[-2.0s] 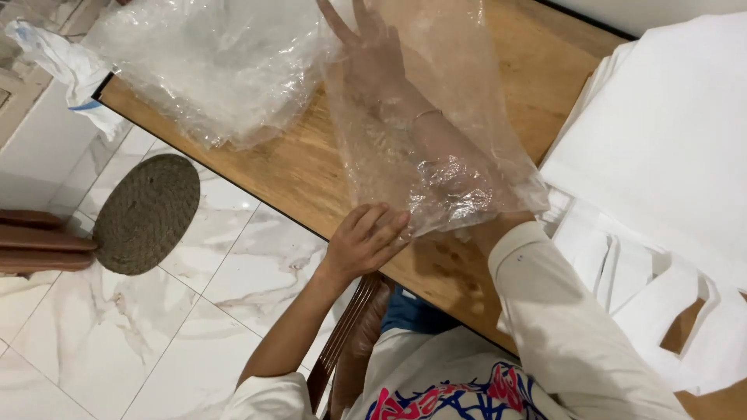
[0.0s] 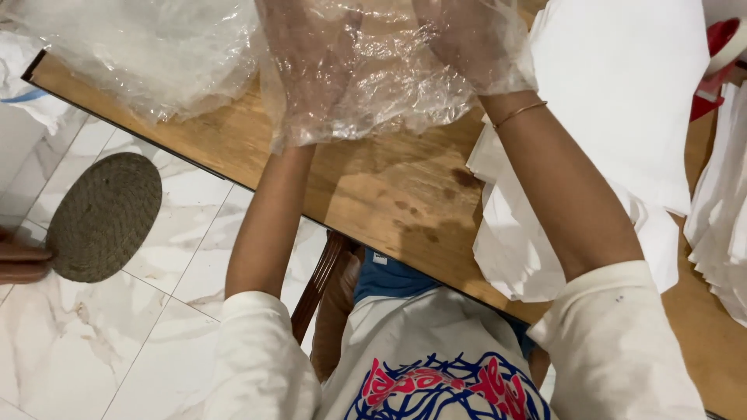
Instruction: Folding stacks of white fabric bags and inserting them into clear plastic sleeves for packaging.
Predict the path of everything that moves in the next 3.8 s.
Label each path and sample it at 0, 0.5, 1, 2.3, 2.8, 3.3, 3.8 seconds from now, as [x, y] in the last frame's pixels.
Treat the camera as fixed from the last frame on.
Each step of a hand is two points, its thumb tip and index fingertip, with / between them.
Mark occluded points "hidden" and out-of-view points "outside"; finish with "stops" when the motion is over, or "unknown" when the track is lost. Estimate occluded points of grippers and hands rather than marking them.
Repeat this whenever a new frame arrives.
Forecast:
clear plastic sleeve: [391, 47] [370, 57] [361, 71] [348, 47] [371, 73] [365, 86] [389, 81]
left hand: [356, 44]/[295, 7] [352, 65]/[287, 36] [362, 89]/[308, 48] [333, 104]/[294, 67] [324, 121]/[303, 116] [360, 128]/[339, 60] [499, 223]/[507, 191]
right hand: [407, 11]/outside [385, 80]/[397, 14] [367, 64]/[391, 66] outside [369, 65]/[393, 17] [373, 163]/[385, 168] [629, 191]/[636, 155]

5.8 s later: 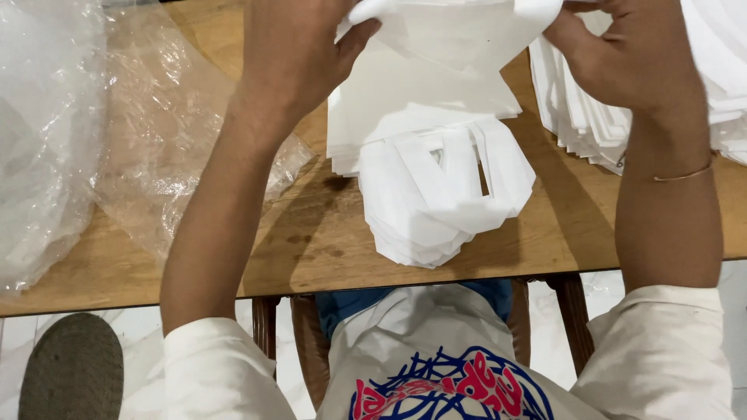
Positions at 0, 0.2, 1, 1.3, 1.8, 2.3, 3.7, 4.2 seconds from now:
bunch of white fabric bags: hidden [452, 25] [470, 22] [392, 59] [409, 67] [421, 67] [431, 38] [404, 56]

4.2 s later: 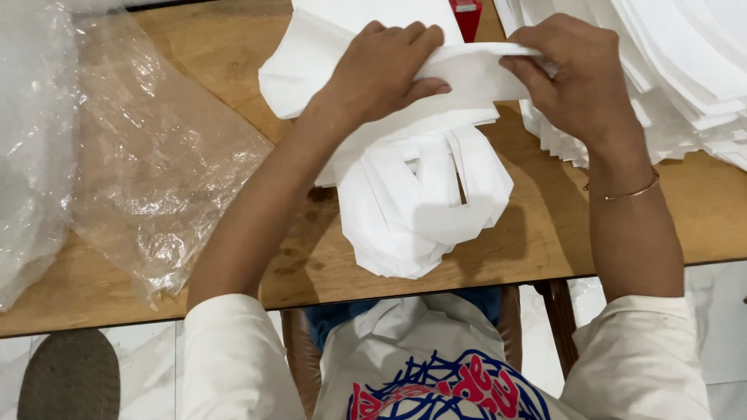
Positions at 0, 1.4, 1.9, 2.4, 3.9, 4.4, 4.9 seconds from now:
clear plastic sleeve: [158, 146] [158, 146] hidden hidden [185, 175] [211, 148] [184, 149]
bunch of white fabric bags: [379, 64] [343, 136] [306, 249] [224, 210] [165, 174] [180, 149] [137, 158]
left hand: [449, 85]/[428, 51] [231, 220]/[233, 194] unknown
right hand: [507, 55]/[512, 45] [378, 125]/[356, 104] [393, 255]/[355, 225] [241, 198]/[180, 158] [168, 183]/[195, 128] [151, 116]/[173, 56] [114, 125]/[117, 72]

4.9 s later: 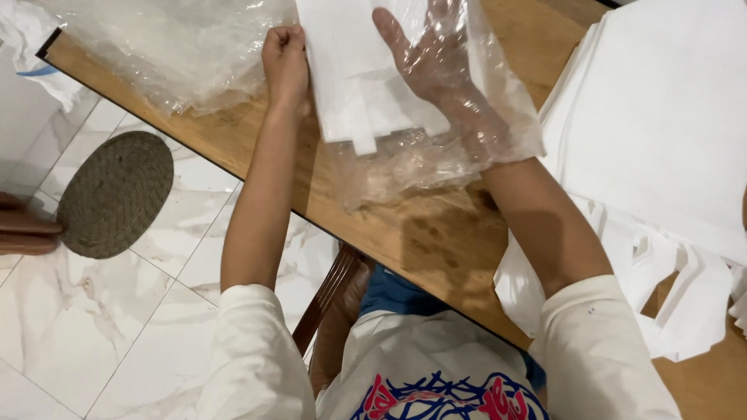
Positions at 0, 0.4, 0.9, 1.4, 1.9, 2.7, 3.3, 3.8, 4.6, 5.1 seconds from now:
clear plastic sleeve: [409, 82] [383, 83] [400, 86] [409, 88] [405, 98] [415, 79] stops
bunch of white fabric bags: [373, 64] [359, 68] [380, 73] [393, 75] [394, 83] [405, 61] stops
bunch of white fabric bags: [659, 117] [659, 117] [659, 117] [659, 117] [659, 117] [619, 133] [601, 129] [637, 122] [673, 120] [688, 119]
left hand: [298, 31]/[299, 42] [277, 63]/[284, 67] [309, 57]/[316, 54] [315, 64]/[311, 49] [314, 68]/[299, 45] [646, 174]/[650, 119] [613, 145]/[607, 114] [627, 133]/[633, 97] [680, 163]/[711, 134] [711, 128]/outside
right hand: [375, 23]/outside [378, 100]/[390, 66] [398, 100]/[413, 68] [389, 64]/[411, 16] [370, 134]/[379, 93] [736, 233]/outside [726, 229]/[728, 223] outside outside outside

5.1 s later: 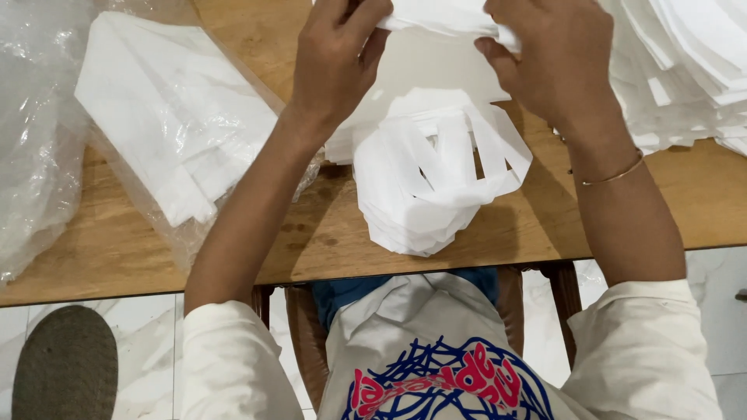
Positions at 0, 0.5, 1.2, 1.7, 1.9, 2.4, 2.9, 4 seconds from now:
bunch of white fabric bags: [434, 14] [480, 22] [398, 44] [398, 36] [390, 34] [379, 35] [388, 32] [408, 44]
left hand: [368, 22]/[383, 16] [456, 81]/[473, 45] [417, 110]/[443, 104] [424, 106]/[441, 99] [450, 86]/[453, 82] [471, 60]/[477, 29] [446, 79]/[443, 33] [383, 52]/[354, 44]
right hand: [488, 43]/[497, 25] outside [528, 30]/[551, 25] [509, 54]/outside [499, 41]/[495, 5] [473, 80]/[472, 38] [502, 47]/[498, 30] [499, 37]/[518, 35]

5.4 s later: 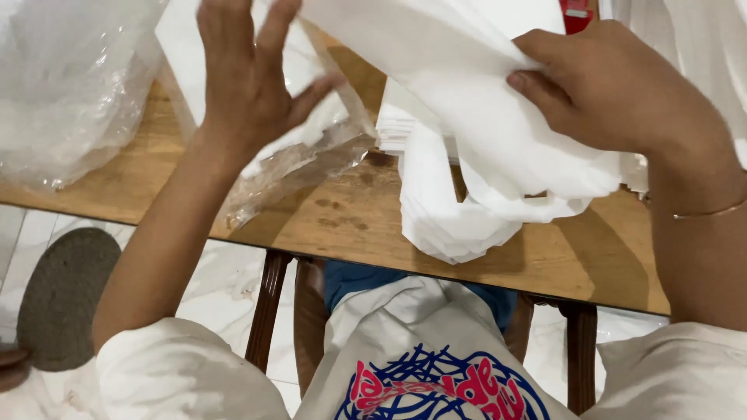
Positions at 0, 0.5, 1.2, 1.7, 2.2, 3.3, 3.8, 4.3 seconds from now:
clear plastic sleeve: [280, 99] [244, 97] [248, 112] [215, 100] [252, 102] [259, 93] [257, 86] [264, 92]
bunch of white fabric bags: [467, 70] [420, 151] [310, 120] [255, 93] [271, 91] [266, 82] [268, 74] [278, 82]
left hand: [346, 68]/outside [249, 155]/[272, 130] [231, 79]/[243, 74] [259, 130]/[262, 128] [296, 162]/[298, 152] [293, 167]/[294, 152] [275, 160]/[275, 157] [304, 170]/[307, 143]
right hand: [518, 80]/[549, 81] [517, 175]/[499, 126] [331, 162]/[293, 124] [252, 90]/[302, 72] [309, 174]/[325, 166] [286, 123]/[263, 108] [279, 122]/[251, 103] [282, 141]/[266, 113]

